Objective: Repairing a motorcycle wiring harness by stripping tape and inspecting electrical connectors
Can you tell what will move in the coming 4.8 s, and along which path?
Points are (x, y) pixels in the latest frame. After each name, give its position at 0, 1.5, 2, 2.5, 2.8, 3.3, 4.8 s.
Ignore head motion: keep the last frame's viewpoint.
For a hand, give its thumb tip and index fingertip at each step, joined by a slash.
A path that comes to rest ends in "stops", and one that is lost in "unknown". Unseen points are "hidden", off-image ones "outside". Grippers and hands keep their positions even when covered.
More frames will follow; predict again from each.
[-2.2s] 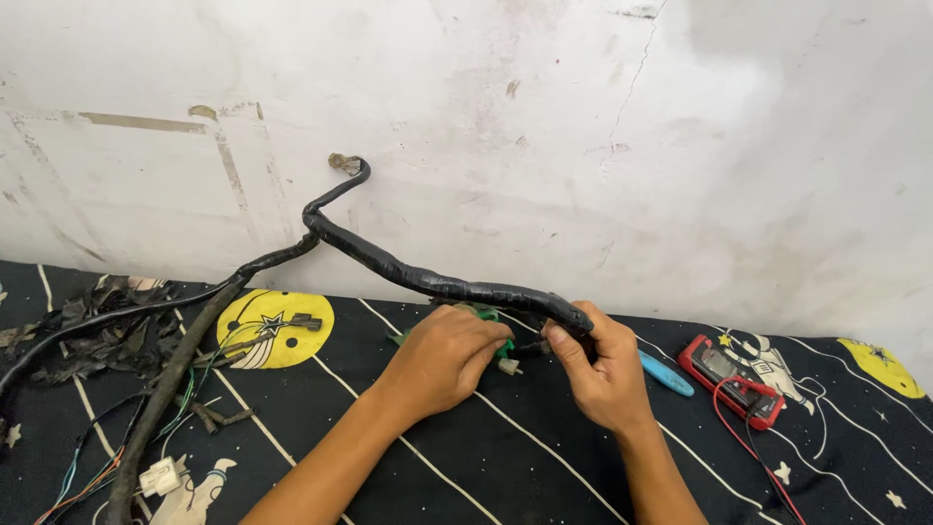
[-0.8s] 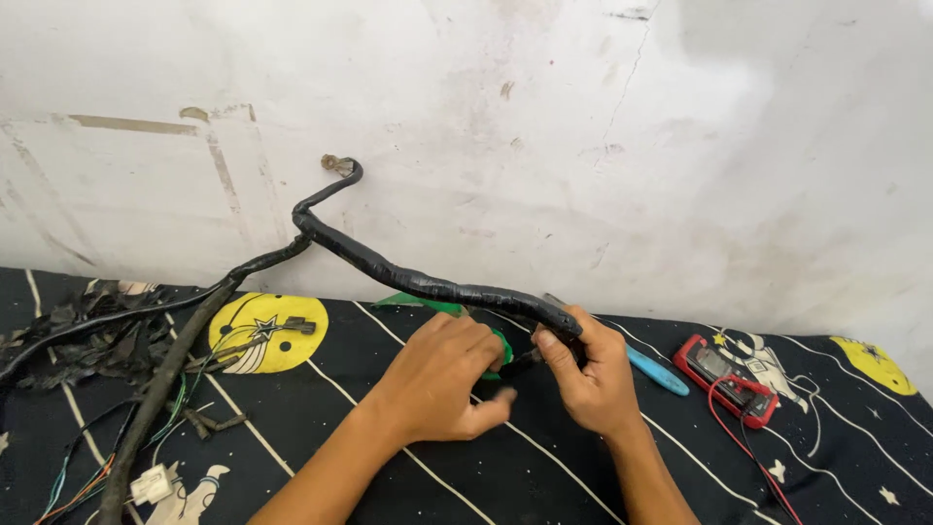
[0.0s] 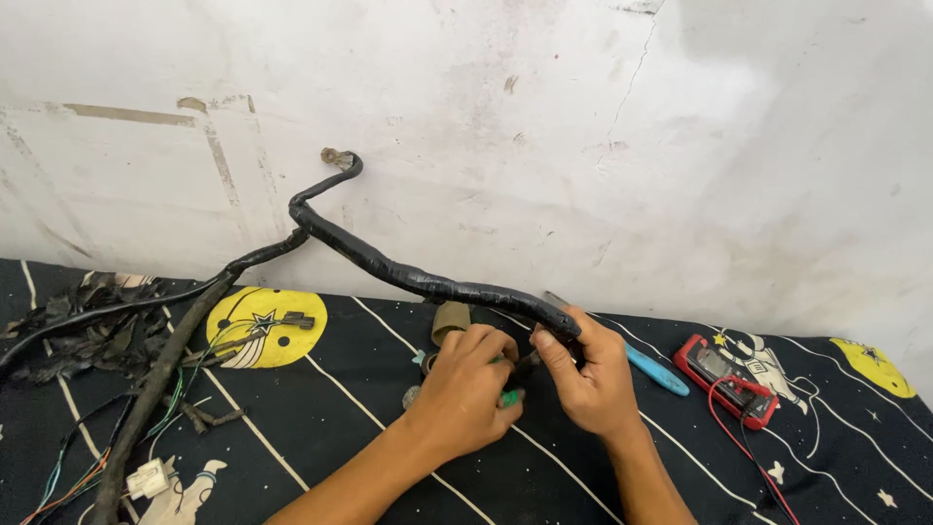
black wiring harness: (405, 277) (407, 274) (422, 264) stops
green tape strip: (509, 397) (500, 337) (506, 360) (506, 362) (510, 373) hidden (498, 339)
left hand: (522, 396)/(496, 397) (519, 389)/(511, 394) (487, 355)/(486, 359) (494, 357)/(501, 325) (507, 363)/(508, 353) (508, 413)/(504, 385) (496, 362)/(500, 352)
right hand: (541, 333)/(535, 339) (546, 327)/(539, 336) (562, 314)/(548, 320) (557, 319)/(550, 329) (558, 321)/(547, 327) (560, 320)/(549, 324) (556, 312)/(546, 329)

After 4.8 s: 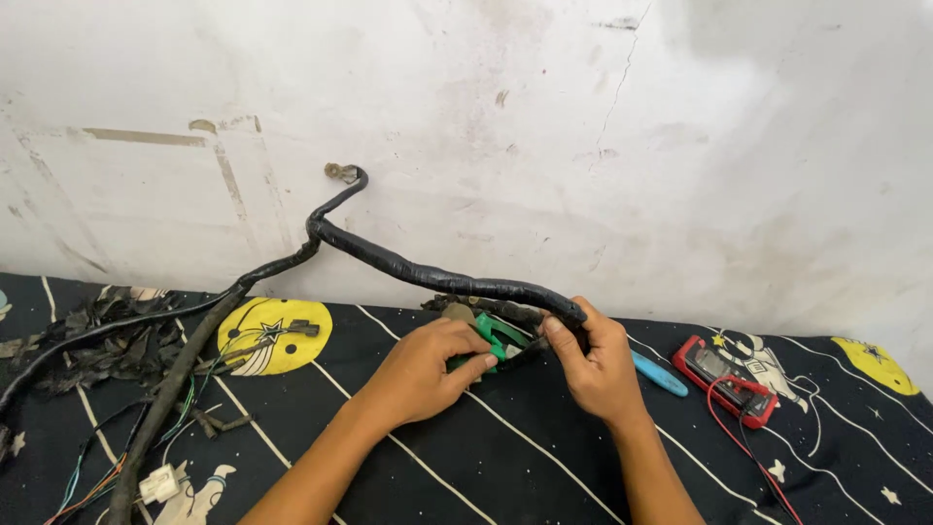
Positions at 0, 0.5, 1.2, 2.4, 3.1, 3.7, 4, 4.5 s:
black wiring harness: (420, 274) (416, 275) (416, 275) (396, 236) (403, 257) (405, 262) stops
green tape strip: (494, 340) (494, 352) (488, 362) (476, 353) (459, 336) (443, 351) (408, 366) (378, 309)
left hand: (493, 362)/(496, 352) (488, 364)/(480, 368) (501, 392)/(485, 394) (465, 356)/(471, 340) (457, 315)/(458, 332) (432, 314)/(490, 322) (452, 317)/(444, 325) (310, 274)/(274, 305)
right hand: (548, 313)/(540, 329) (544, 315)/(538, 333) (547, 320)/(539, 325) (478, 381)/(489, 400) (542, 346)/(535, 307) (507, 355)/(496, 327) (503, 357)/(494, 333) (507, 351)/(493, 329)

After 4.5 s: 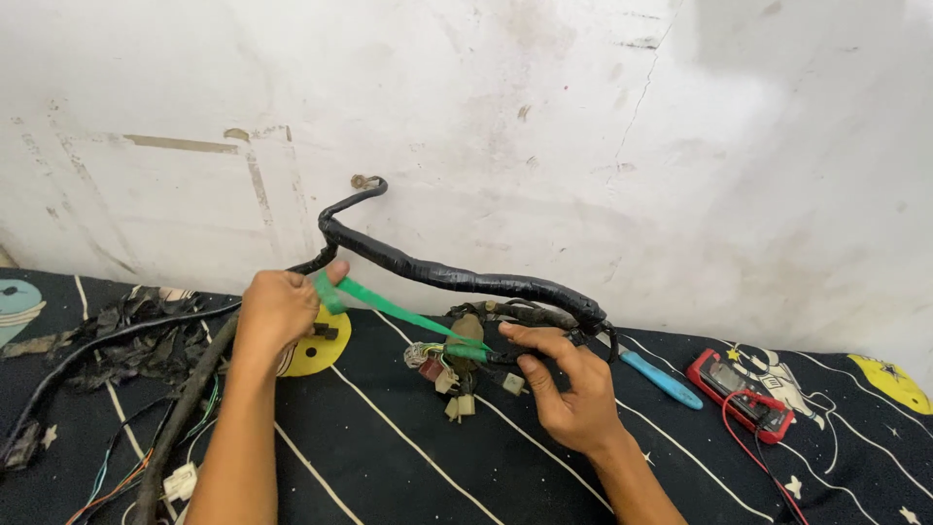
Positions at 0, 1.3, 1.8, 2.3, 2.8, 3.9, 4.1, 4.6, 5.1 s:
green tape strip: (397, 314) (477, 351) (487, 376) (479, 386) (479, 377) (475, 385) (470, 374) (382, 325) (364, 299)
left hand: (332, 278)/(298, 307) (490, 361)/(498, 343) (478, 401)/(467, 390) (467, 365)/(461, 386) (478, 356)/(508, 353) (481, 339)/(478, 348) (478, 319)/(470, 331) (372, 285)/(386, 305) (332, 261)/(325, 353)
right hand: (525, 357)/(512, 335) (531, 346)/(533, 327) (526, 353)/(518, 335) (500, 385)/(478, 365) (499, 389)/(481, 372) (536, 351)/(539, 316) (522, 357)/(525, 341) (530, 348)/(531, 340) (528, 352)/(529, 343)

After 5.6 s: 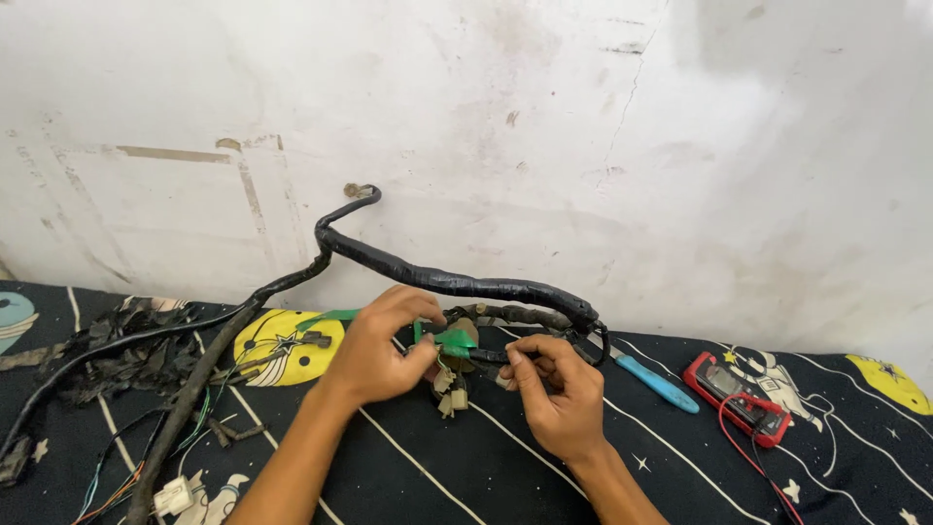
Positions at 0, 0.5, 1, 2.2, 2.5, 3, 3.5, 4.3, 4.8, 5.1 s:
green tape strip: (440, 340) (461, 351) (458, 358) (462, 376) (395, 320) (385, 315) (383, 316) (455, 346) (384, 339) (313, 294)
left hand: (428, 340)/(442, 325) (463, 329)/(474, 327) (477, 371)/(471, 345) (481, 390)/(467, 369) (472, 389)/(480, 357) (469, 383)/(492, 366) (481, 353)/(477, 362) (443, 330)/(443, 321) (376, 325)/(383, 339) (271, 252)/(296, 272)
right hand: (513, 357)/(514, 348) (512, 365)/(511, 360) (513, 362)/(512, 352) (514, 358)/(512, 351) (512, 357)/(510, 351) (518, 352)/(517, 344) (518, 346)/(521, 336) (532, 341)/(531, 330) stops

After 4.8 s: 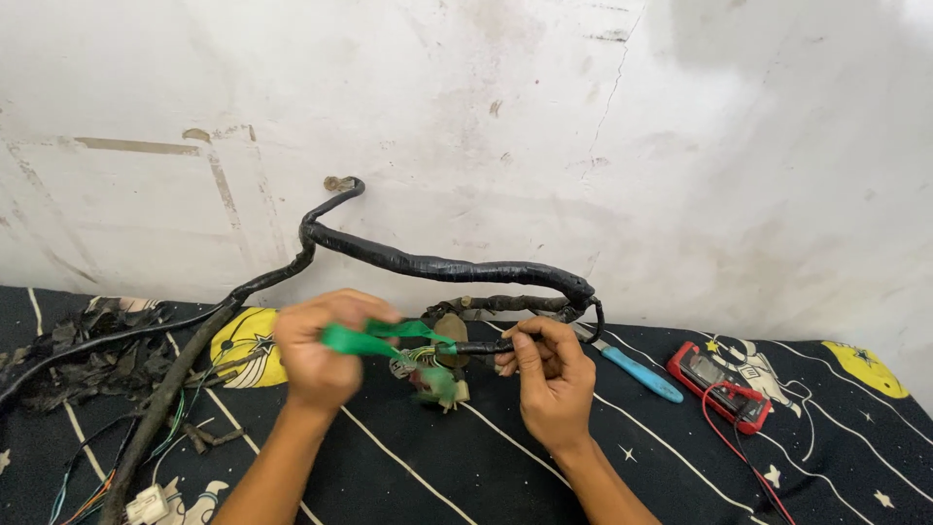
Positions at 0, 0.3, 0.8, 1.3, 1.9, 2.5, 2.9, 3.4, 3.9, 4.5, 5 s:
black wiring harness: (414, 265) (418, 265) (417, 263) (418, 271) (423, 261) (430, 263) (414, 267) (429, 280) (432, 279) (428, 287) (420, 289)
green tape strip: (367, 338) (292, 292) (361, 293) (347, 318) (361, 327) (390, 359) (400, 354) (407, 366) (424, 376) (428, 337) (390, 345)
left hand: (358, 324)/(367, 339) (246, 249)/(274, 270) (395, 291)/(362, 288) (400, 319)/(454, 314) (454, 361)/(467, 330) (480, 360)/(473, 378) (438, 321)/(442, 322) (467, 337)/(459, 367) (490, 362)/(496, 371) (438, 333)/(459, 335) (411, 309)/(385, 323)
right hand: (519, 339)/(518, 329) (521, 340)/(521, 326) (520, 334)/(566, 337) (525, 337)/(519, 334) (545, 329)/(530, 330) (552, 319)/(540, 317) (494, 359)/(527, 400) (482, 334)/(490, 326) (499, 324)/(504, 324) (490, 351)/(477, 340) (482, 368)/(475, 355)

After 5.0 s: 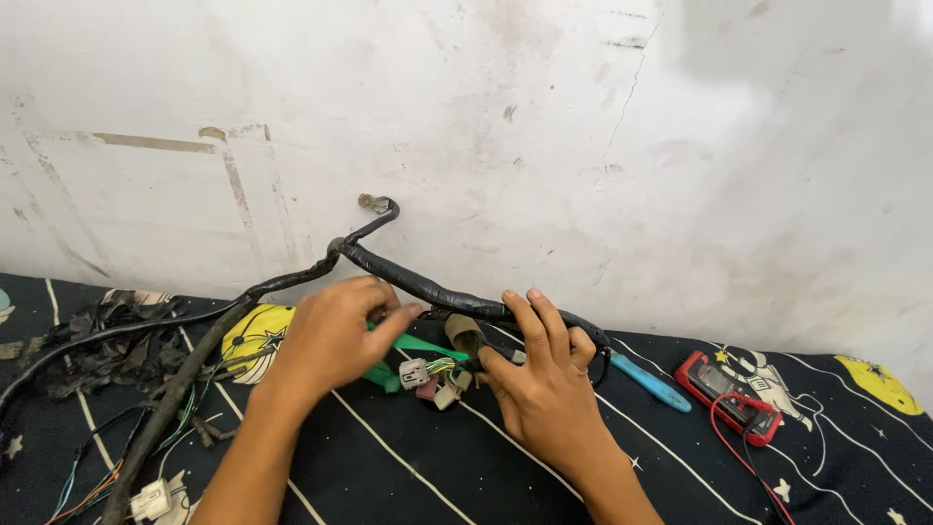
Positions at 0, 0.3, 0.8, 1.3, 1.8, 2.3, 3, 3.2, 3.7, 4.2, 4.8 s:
green tape strip: (399, 347) (407, 402) (432, 419) (429, 425) (461, 430) (442, 413) (392, 385) (396, 393) (412, 386) (402, 343) (403, 368)
left hand: (421, 311)/(394, 325) (405, 358)/(471, 335) (460, 360)/(483, 349) (463, 370)/(468, 370) (500, 410)/(501, 407) (442, 370)/(417, 388) (369, 359)/(406, 342) (382, 373)/(409, 370) (395, 393)/(383, 399) (388, 343)/(418, 330) (387, 376)/(407, 354)
right hand: (490, 372)/(484, 359) (492, 373)/(490, 360) (497, 368)/(500, 365) (502, 350)/(510, 340) (504, 341)/(514, 344) (506, 340)/(519, 334) (504, 345)/(514, 335) (505, 346)/(514, 337) (505, 343)/(514, 336) (507, 345)/(514, 337) (507, 346)/(517, 343)

